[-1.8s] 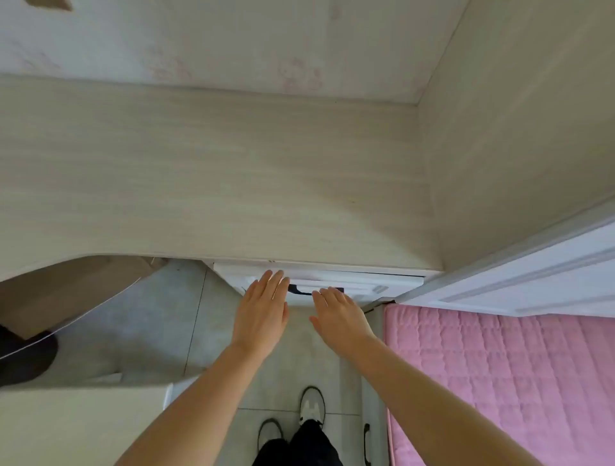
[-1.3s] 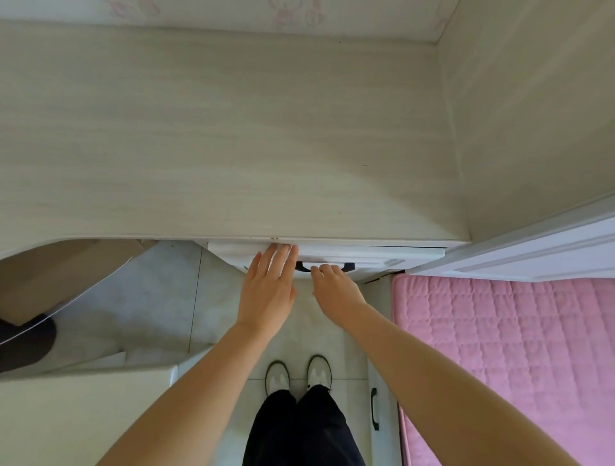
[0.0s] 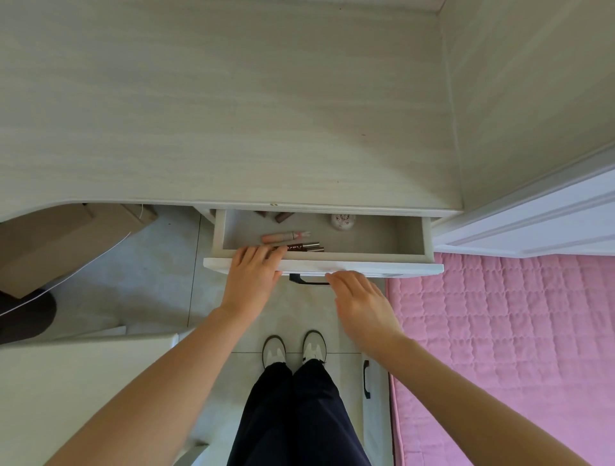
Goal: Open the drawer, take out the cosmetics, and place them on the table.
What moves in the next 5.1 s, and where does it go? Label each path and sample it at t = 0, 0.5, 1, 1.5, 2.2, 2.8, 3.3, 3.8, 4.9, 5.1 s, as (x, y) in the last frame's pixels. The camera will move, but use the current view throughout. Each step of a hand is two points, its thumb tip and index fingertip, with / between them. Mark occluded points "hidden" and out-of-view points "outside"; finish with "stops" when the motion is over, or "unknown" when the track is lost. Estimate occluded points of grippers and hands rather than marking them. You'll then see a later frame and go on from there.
white drawer with black handle: (324, 247) (321, 255) (320, 272) (319, 286) (317, 294) stops
round silver compact with ring: hidden hidden (286, 230) (286, 230) (286, 230) (286, 230) (290, 233) (290, 239) (286, 258) (267, 246)
ornate blue and rose-gold compact: hidden hidden (334, 237) (334, 237) (334, 237) (334, 237) (327, 232) (326, 247) (339, 256) (334, 244)
left hand: (275, 275)/(279, 250) (270, 305)/(275, 278) (265, 346)/(274, 314) (240, 381)/(278, 348) (288, 344)/(277, 329) (275, 253)/(273, 238) (289, 252)/(280, 241) (293, 253)/(272, 234) (292, 258)/(264, 250) (273, 244)/(244, 235)
right hand: (349, 307)/(332, 279) (376, 308)/(362, 278) (377, 346)/(361, 316) (386, 377)/(359, 348) (363, 345)/(358, 328) (340, 254)/(347, 249) (319, 249)/(343, 231) (321, 267)/(337, 247) (341, 257)/(341, 235) (335, 243)/(337, 218)

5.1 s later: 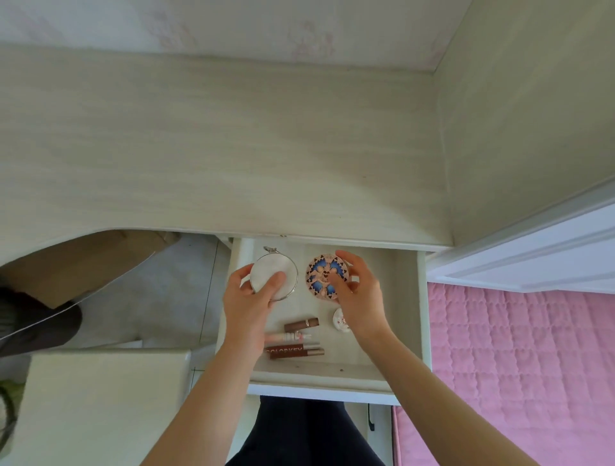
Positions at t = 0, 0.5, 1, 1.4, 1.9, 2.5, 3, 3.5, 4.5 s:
round silver compact with ring: (274, 276) (226, 196) (224, 138) (226, 142) (228, 151) (227, 148) (234, 134) stops
ornate blue and rose-gold compact: (327, 277) (291, 198) (265, 141) (263, 143) (265, 151) (266, 151) (270, 138) (267, 133) (268, 134)
left hand: (280, 273)/(257, 263) (235, 191)/(212, 183) (229, 133)/(210, 125) (230, 137)/(213, 129) (232, 146)/(215, 147) (235, 163)/(231, 139) (240, 146)/(236, 126) (237, 158)/(231, 132) (281, 298)/(285, 284)
right hand: (334, 274)/(336, 252) (300, 194)/(303, 175) (270, 131)/(272, 117) (267, 136)/(267, 121) (263, 145)/(270, 128) (256, 165)/(257, 142) (266, 145)/(261, 125) (265, 156)/(269, 125) (338, 300)/(339, 280)

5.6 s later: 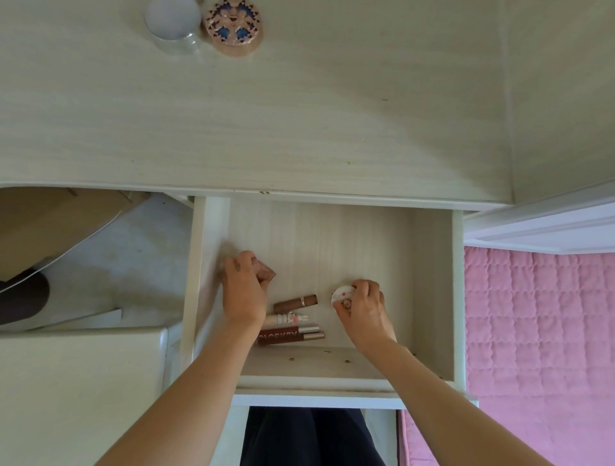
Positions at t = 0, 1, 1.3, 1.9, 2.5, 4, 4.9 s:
square brown eyeshadow palette: (258, 272) (256, 258) (221, 218) (167, 105) (177, 88) (178, 71) (179, 76)
small white floral jar: (345, 299) (339, 278) (322, 236) (248, 89) (224, 75) (227, 65) (229, 70)
left hand: (266, 282)/(253, 257) (269, 262)/(250, 241) (236, 221)/(205, 197) (171, 97)/(153, 69) (180, 80)/(165, 59) (190, 93)/(185, 69) (224, 224)/(225, 199)
right hand: (338, 299)/(356, 284) (325, 280)/(337, 255) (304, 237)/(318, 207) (232, 75)/(239, 51) (209, 67)/(224, 42) (219, 82)/(241, 36) (289, 197)/(287, 162)

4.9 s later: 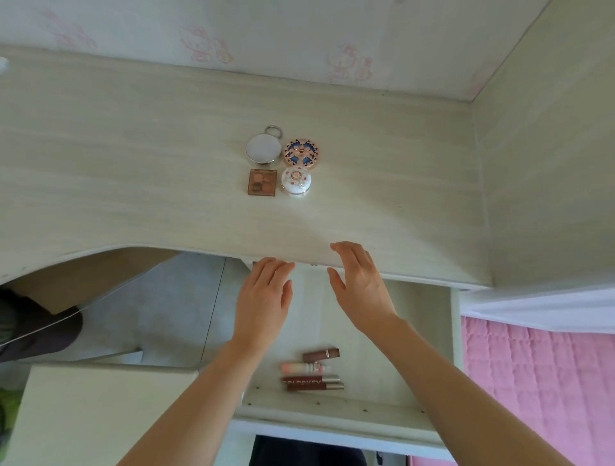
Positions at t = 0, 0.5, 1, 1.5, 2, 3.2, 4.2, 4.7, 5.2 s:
pink and white lip gloss tube: (305, 368) (305, 368) (305, 368) (308, 364) (303, 344) (312, 361) (301, 334) (306, 324) (330, 245)
short brown lipstick: (321, 355) (321, 355) (316, 356) (319, 350) (340, 340) (320, 387) (348, 365) (377, 346) (376, 274)
dark red lip tint with silver cap: (310, 380) (310, 380) (310, 380) (310, 380) (310, 380) (310, 370) (314, 328) (317, 327) (338, 253)
reddish-brown lip tint with gold cap: (315, 387) (315, 387) (315, 387) (315, 387) (315, 387) (311, 391) (335, 362) (368, 339) (367, 265)
left hand: (285, 284)/(288, 267) (303, 349)/(306, 338) (302, 362)/(302, 355) (301, 359)/(305, 351) (301, 354)/(296, 344) (308, 371)/(305, 361) (309, 346)/(307, 348) (317, 336)/(319, 336) (337, 264)/(338, 263)
right hand: (334, 270)/(334, 247) (338, 349)/(332, 333) (328, 357)/(319, 343) (337, 358)/(322, 339) (342, 350)/(340, 343) (331, 385)/(325, 383) (351, 375)/(347, 370) (369, 353)/(368, 346) (368, 278)/(368, 273)

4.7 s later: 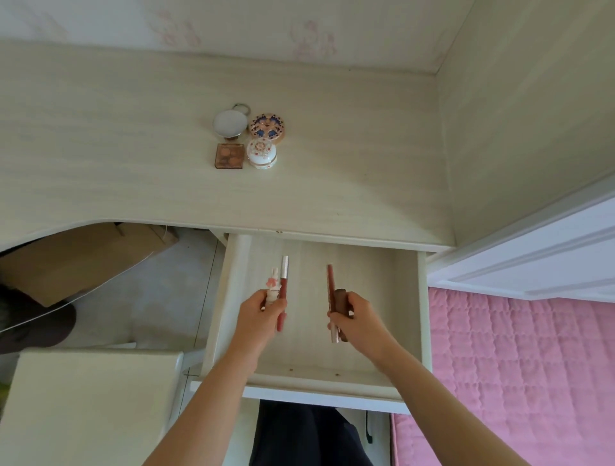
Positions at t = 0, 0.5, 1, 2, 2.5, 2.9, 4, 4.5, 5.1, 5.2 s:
white drawer with black handle: (319, 321) (319, 321) (319, 321) (319, 321) (319, 321) (319, 321) (319, 321) (319, 321) (321, 298) (322, 295)
pink and white lip gloss tube: (272, 289) (291, 211) (306, 147) (299, 140) (297, 139) (295, 149) stops
short brown lipstick: (341, 307) (336, 237) (334, 163) (321, 149) stops
dark red lip tint with silver cap: (283, 292) (299, 219) (312, 155) (306, 145) (306, 144) (305, 149) stops
reddish-brown lip tint with gold cap: (332, 302) (328, 230) (328, 158) (314, 151) stops
left hand: (283, 300)/(285, 300) (298, 229)/(299, 228) (312, 163)/(313, 161) (297, 148)/(296, 149) (305, 157)/(295, 152) (292, 203)/(299, 180) (295, 395)/(304, 364) (295, 397)/(303, 368) (299, 352)/(306, 326) (299, 344)/(306, 319)
right hand: (333, 314)/(333, 309) (328, 240)/(329, 236) (328, 165)/(329, 166) (322, 151)/(329, 147) (328, 156)/(326, 152) (341, 208)/(335, 192) (340, 393)/(344, 372) (348, 403)/(343, 377) (350, 355)/(343, 331) (350, 347)/(344, 322)

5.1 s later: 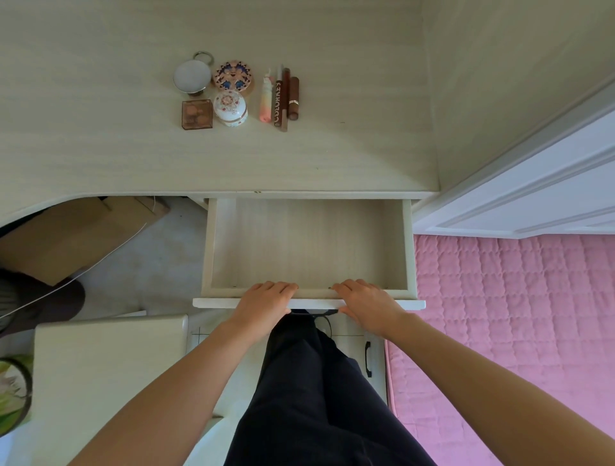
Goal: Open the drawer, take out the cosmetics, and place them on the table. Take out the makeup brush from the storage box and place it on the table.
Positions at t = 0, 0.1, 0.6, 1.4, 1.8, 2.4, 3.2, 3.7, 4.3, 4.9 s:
white drawer with black handle: (309, 255) (310, 251) (310, 236) (308, 230) (308, 229) (309, 215) stops
left hand: (290, 306)/(295, 282) (290, 298)/(295, 275) (291, 263)/(296, 241) (267, 255)/(271, 257) (253, 238)/(254, 247) (251, 217)/(256, 222) (248, 200)/(256, 205) (267, 213)/(268, 204) (355, 215)/(364, 212) (423, 433)/(432, 420)
right hand: (339, 304)/(332, 283) (338, 297)/(332, 275) (339, 263)/(332, 244) (359, 258)/(355, 259) (368, 247)/(370, 247) (367, 215)/(369, 219) (376, 215)/(368, 211) (377, 217)/(371, 220) (400, 273)/(419, 263) outside

